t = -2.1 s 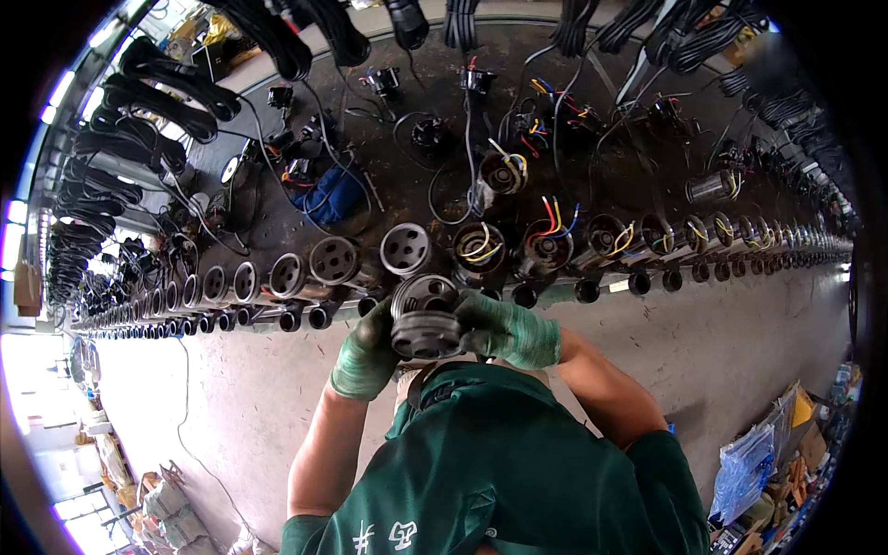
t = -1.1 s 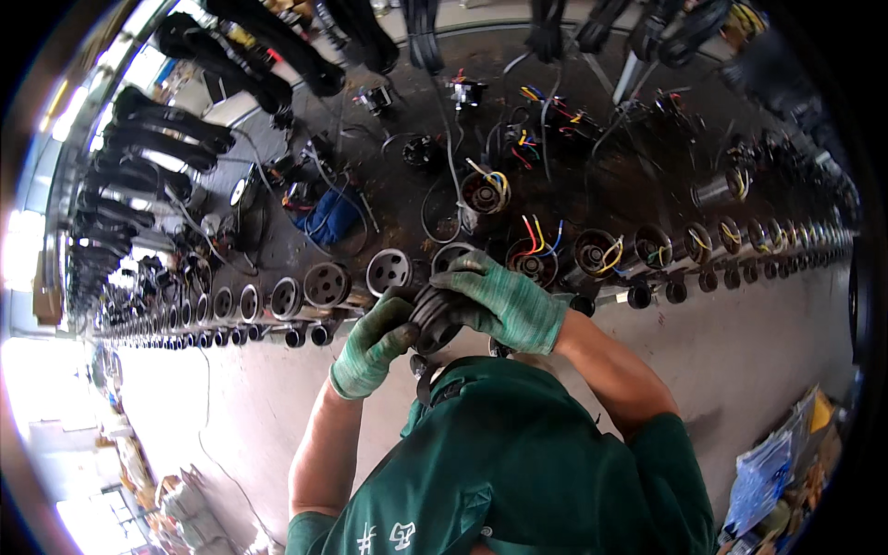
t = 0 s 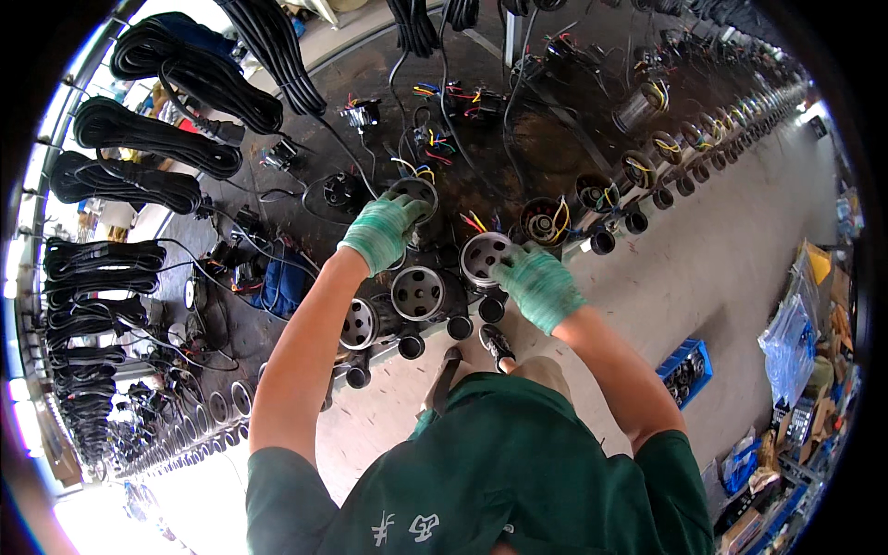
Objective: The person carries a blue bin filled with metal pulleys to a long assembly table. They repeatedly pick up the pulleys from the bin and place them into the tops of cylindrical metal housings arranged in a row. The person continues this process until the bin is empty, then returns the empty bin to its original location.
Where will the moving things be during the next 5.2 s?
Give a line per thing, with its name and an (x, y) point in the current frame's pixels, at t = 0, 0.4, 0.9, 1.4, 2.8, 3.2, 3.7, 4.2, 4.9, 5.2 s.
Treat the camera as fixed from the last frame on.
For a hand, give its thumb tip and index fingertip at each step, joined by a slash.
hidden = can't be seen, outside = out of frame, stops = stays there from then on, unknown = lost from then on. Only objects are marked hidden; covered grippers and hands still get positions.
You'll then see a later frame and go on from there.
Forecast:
left hand: (406, 227)/(427, 207) (405, 233)/(422, 208) (500, 296)/(522, 267) (529, 343)/(527, 336) (665, 390)/(669, 385) (660, 386)/(665, 384) (663, 387)/(668, 387) (660, 395)/(661, 394) (663, 394)/(665, 391) (667, 390)/(668, 382)
right hand: (515, 287)/(500, 271) (508, 304)/(502, 277) (591, 433)/(595, 432) (602, 480)/(599, 479) (672, 406)/(671, 397) (679, 398)/(681, 389) (678, 404)/(681, 392) (680, 401)/(680, 394) (678, 395)/(676, 396) (687, 403)/(688, 398)

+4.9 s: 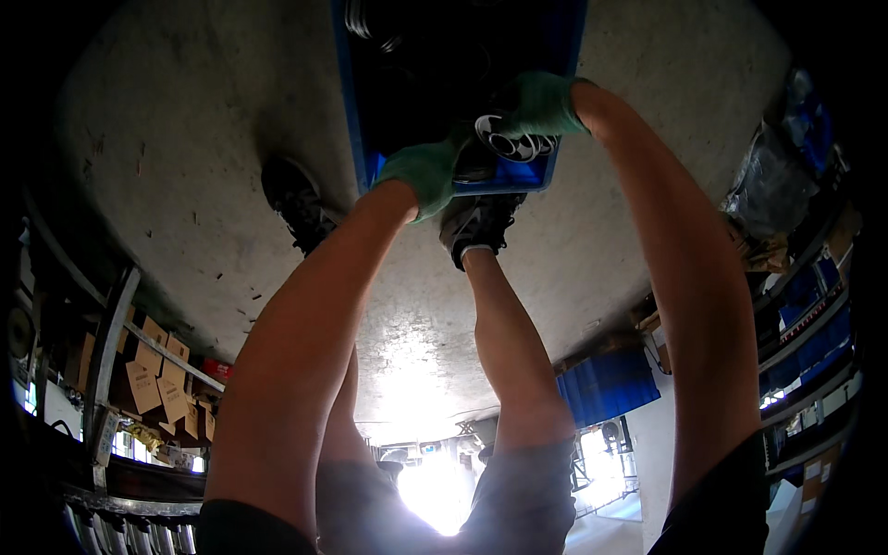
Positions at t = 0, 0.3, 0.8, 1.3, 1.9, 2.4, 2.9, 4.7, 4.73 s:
round metal pulley with holes: (505, 137) (523, 188) (533, 233) (590, 289) outside outside (168, 546) stops
round metal pulley with holes: (533, 142) (542, 172) (552, 225) (616, 284) outside outside (164, 547) (141, 541) (140, 539)
round metal pulley with holes: hidden (538, 139) (557, 191) (637, 258) hidden outside (160, 547) (148, 546) (147, 543)
round metal pulley with holes: hidden hidden (419, 150) (394, 174) (304, 469) (409, 467) hidden (313, 472) (312, 472)
round metal pulley with holes: hidden hidden hidden (383, 107) (295, 462) (407, 451) hidden (318, 460) (317, 460)
round metal pulley with holes: hidden hidden (365, 157) (356, 176) (345, 479) (440, 475) hidden hidden hidden
left hand: (443, 177)/(457, 138) (441, 161)/(438, 117) (418, 127)/(437, 103) (380, 253)/(375, 144) (311, 470)/(284, 455) (399, 459)/(393, 443) (351, 486)/(341, 467) (318, 468)/(308, 456) (317, 468)/(307, 456)
right hand: (496, 134)/(504, 126) (526, 191)/(523, 152) (542, 247)/(548, 215) (610, 310)/(618, 276) outside outside (163, 545)/(161, 544) (145, 544)/(147, 542) (145, 542)/(146, 539)

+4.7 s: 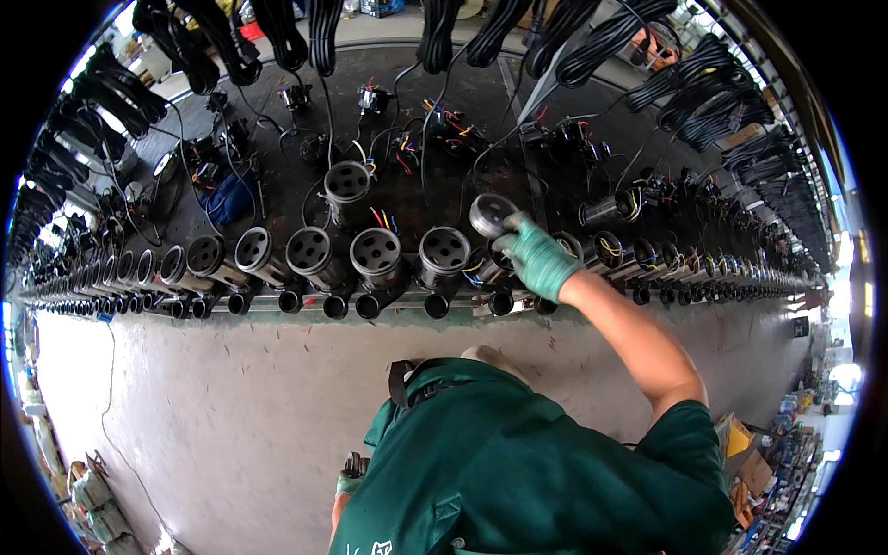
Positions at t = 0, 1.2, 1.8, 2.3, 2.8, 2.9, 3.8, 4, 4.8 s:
round metal pulley with holes: (493, 215) (516, 243) stops
round metal pulley with holes: (505, 254) (571, 245) stops
round metal pulley with holes: (358, 466) (410, 344) (609, 303) (595, 249) (591, 245) (590, 244) (583, 237) stops
round metal pulley with holes: (351, 463) (394, 316) (597, 262) (585, 237) (632, 247) (625, 239) (627, 201) stops
round metal pulley with holes: hidden (405, 396) (585, 333) (585, 306) (619, 305) (612, 300) (645, 241) (639, 247) hidden
left hand: (365, 472)/(354, 454) (411, 387)/(389, 340) (597, 314)/(582, 271) (600, 293)/(574, 252) (641, 296)/(611, 254) (627, 290)/(606, 242) (647, 269)/(661, 273) (637, 285)/(653, 283) (634, 267)/(652, 276)
right hand: (507, 254)/(494, 243) (560, 310)/(548, 289) (637, 305)/(624, 285) (610, 274)/(604, 259) (633, 244)/(641, 218) (631, 228)/(635, 209) (689, 260)/(693, 247) (677, 325)/(679, 315) (671, 398)/(666, 392)

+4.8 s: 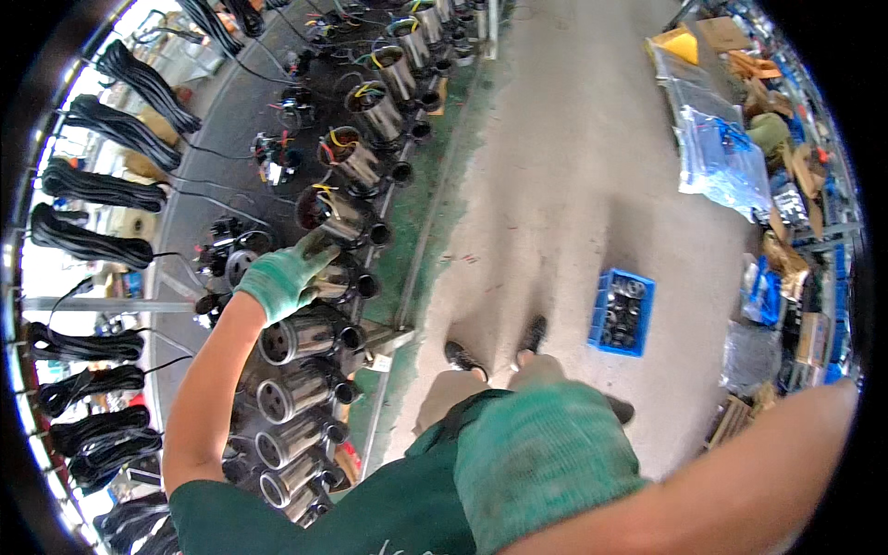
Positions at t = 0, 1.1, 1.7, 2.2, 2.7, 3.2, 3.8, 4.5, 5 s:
round metal pulley with holes: hidden hidden hidden (627, 338) (621, 328) (614, 370) (607, 374) (615, 383) (641, 346)
round metal pulley with holes: hidden hidden hidden hidden hidden (606, 367) (601, 373) (609, 383) (638, 352)
round metal pulley with holes: hidden hidden hidden hidden hidden hidden hidden (591, 342) (616, 340)
round metal pulley with holes: hidden hidden hidden hidden hidden hidden hidden (589, 330) (606, 338)
left hand: (310, 291)/(333, 252) (577, 307)/(582, 295) (575, 327)/(578, 321) (585, 328)/(587, 322) (609, 323)/(614, 320) (597, 328)/(601, 328) (597, 336)/(598, 334) (597, 341)/(594, 338) (603, 336)/(608, 336)
right hand: (442, 426)/(441, 408) (627, 374)/(624, 370) (611, 344)/(609, 341) (618, 338)/(620, 340) (617, 331)/(625, 331) (611, 370)/(610, 373) (603, 375)/(603, 377) (610, 384)/(611, 385) (637, 352)/(640, 346)

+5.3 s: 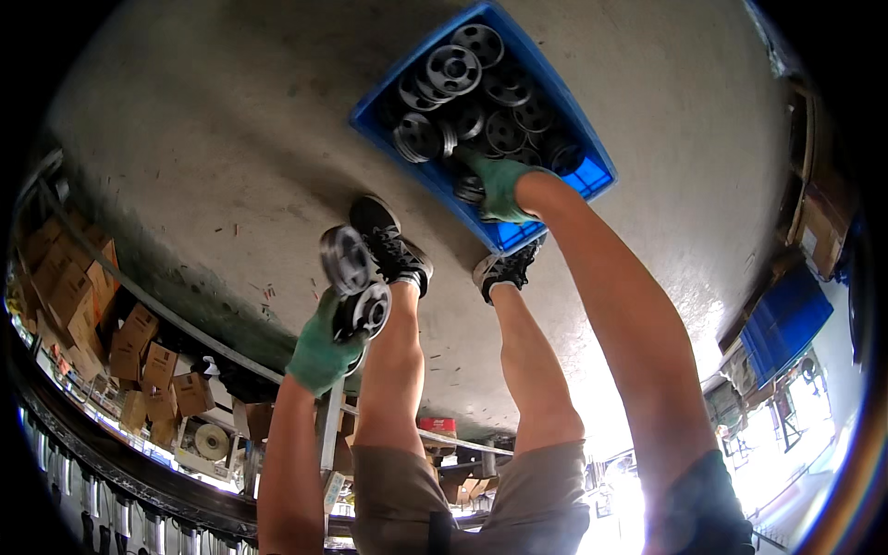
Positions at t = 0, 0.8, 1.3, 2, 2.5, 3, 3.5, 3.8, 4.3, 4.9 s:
round metal pulley with holes: (472, 187) (455, 175) (294, 493) outside (235, 553) stops
round metal pulley with holes: (566, 188) (466, 208) (328, 520) outside outside outside (196, 541) stops
round metal pulley with holes: (575, 212) (508, 221) (376, 518) outside (234, 550) outside (193, 533) (192, 542) (198, 539) (153, 513)
round metal pulley with holes: (346, 258) (292, 392) (366, 485) (424, 506) (433, 504) (425, 498) (419, 500) (417, 497) (410, 491) (361, 554)
round metal pulley with holes: (368, 311) (330, 411) (396, 491) (423, 503) (418, 501) (415, 495) (411, 497) (409, 495) (405, 489) (353, 554)
round metal pulley with holes: (347, 354) (339, 445) (423, 509) (445, 511) (432, 512) (429, 503) (429, 507) (426, 505) (424, 499) outside
left hand: (362, 336)/(351, 284) (336, 426)/(307, 397) (409, 504)/(381, 486) (431, 510)/(428, 504) (421, 513)/(433, 499) (419, 504)/(425, 494) (415, 506)/(419, 495) (412, 505)/(418, 493) (408, 500)/(414, 486) outside/(363, 550)
right hand: (479, 204)/(463, 165) (503, 236)/(475, 191) (360, 536)/(305, 437) outside outside/(229, 542) outside/(216, 551) (195, 544)/(195, 534) outside/(197, 538) (197, 550)/(201, 537) (156, 520)/(158, 522)

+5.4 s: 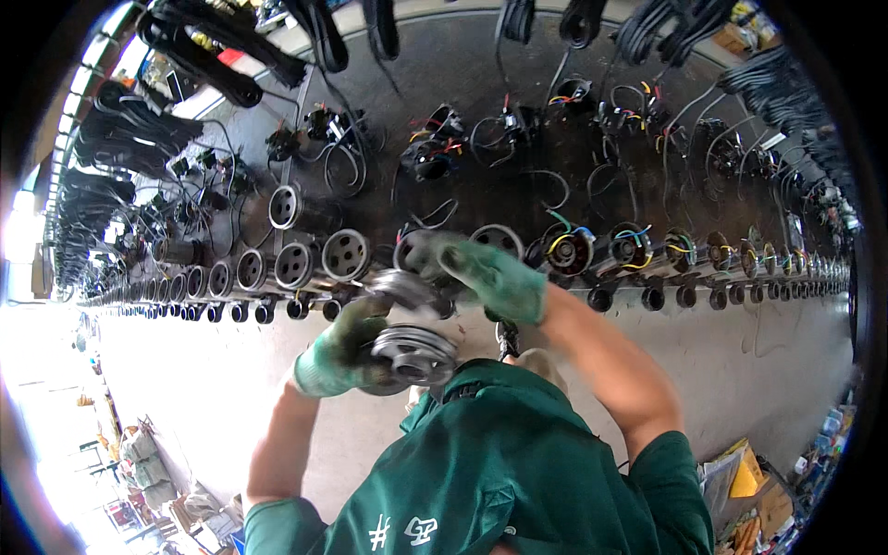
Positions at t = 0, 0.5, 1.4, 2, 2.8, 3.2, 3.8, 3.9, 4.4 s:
round metal pulley with holes: (407, 291) (580, 201) (571, 241) (571, 241) (571, 241) (571, 241) hidden hidden hidden
round metal pulley with holes: (415, 354) (422, 290) (498, 279) (664, 254) (682, 242) (679, 248) hidden hidden hidden
round metal pulley with holes: (384, 377) (415, 330) (480, 325) (653, 295) (628, 242) (636, 245) hidden hidden hidden
left hand: (387, 381)/(389, 295) (401, 331)/(376, 253) (480, 312)/(468, 247) (666, 279)/(638, 219) (618, 280)/(648, 261) (632, 301)/(656, 272) (539, 511)/(530, 508) (565, 520)/(558, 518) (591, 525)/(586, 522)
right hand: (452, 255)/(427, 247) (595, 207)/(571, 170) (564, 277)/(568, 240) (684, 259)/(675, 233) (687, 272)/(689, 253) (686, 287)/(687, 268) (574, 357)/(570, 352) (556, 371)/(552, 367) (474, 469)/(472, 463)

